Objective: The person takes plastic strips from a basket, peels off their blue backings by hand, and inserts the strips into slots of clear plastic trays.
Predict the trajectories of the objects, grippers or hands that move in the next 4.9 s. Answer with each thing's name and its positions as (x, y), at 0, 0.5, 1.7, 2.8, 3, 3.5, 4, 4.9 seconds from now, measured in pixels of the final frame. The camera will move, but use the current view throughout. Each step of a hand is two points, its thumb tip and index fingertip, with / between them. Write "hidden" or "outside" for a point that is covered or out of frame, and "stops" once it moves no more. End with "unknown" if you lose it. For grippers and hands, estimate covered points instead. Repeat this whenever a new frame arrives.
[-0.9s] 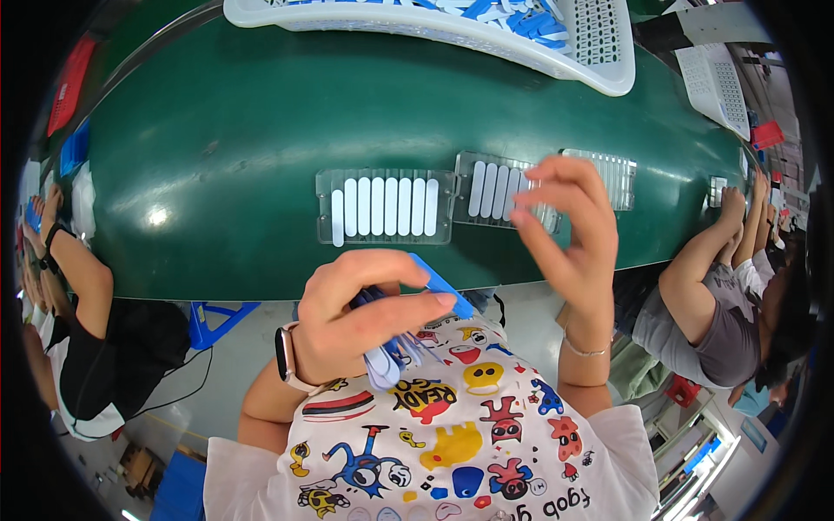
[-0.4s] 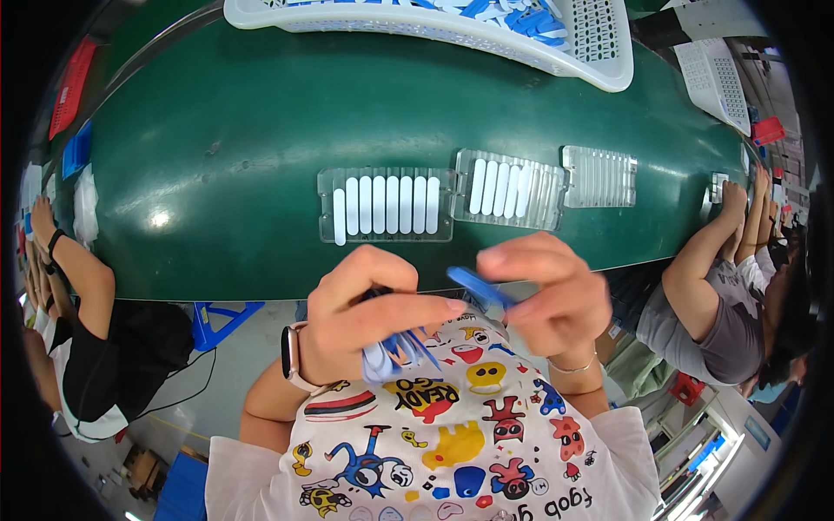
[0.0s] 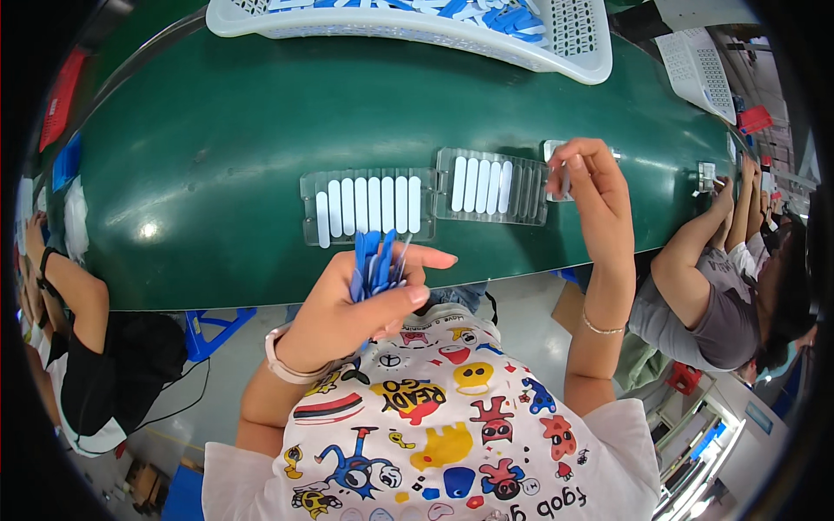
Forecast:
bunch of blue and white strips: (375, 271) (379, 283) (414, 278) (417, 272) (423, 273) (421, 295) (409, 251) (330, 300)
blue and white plastic strip: (564, 180) (547, 179) (521, 167) stops
blue and white plastic strip: hidden hidden (428, 259) (528, 188) (528, 186) stops
blue and white plastic strip: hidden hidden hidden hidden hidden (452, 289) (472, 242) (531, 183)
white rounded plastic strip: (323, 219) (323, 219) (323, 219) (323, 219) (323, 219) (323, 219) (323, 219) (316, 197)
left hand: (423, 295)/(442, 264) (401, 288)/(448, 263) (449, 305)/(457, 303) (449, 290)/(455, 289) (455, 293)/(461, 293) (459, 320)/(467, 325) (464, 257)/(452, 258) (313, 301)/(318, 291)
right hand: (571, 156)/(553, 154) (551, 176)/(543, 170) (454, 265)/(444, 253) (534, 222)/(536, 217) (539, 213)/(534, 192) (476, 278)/(466, 270) (503, 231)/(496, 222) (522, 215)/(532, 185)

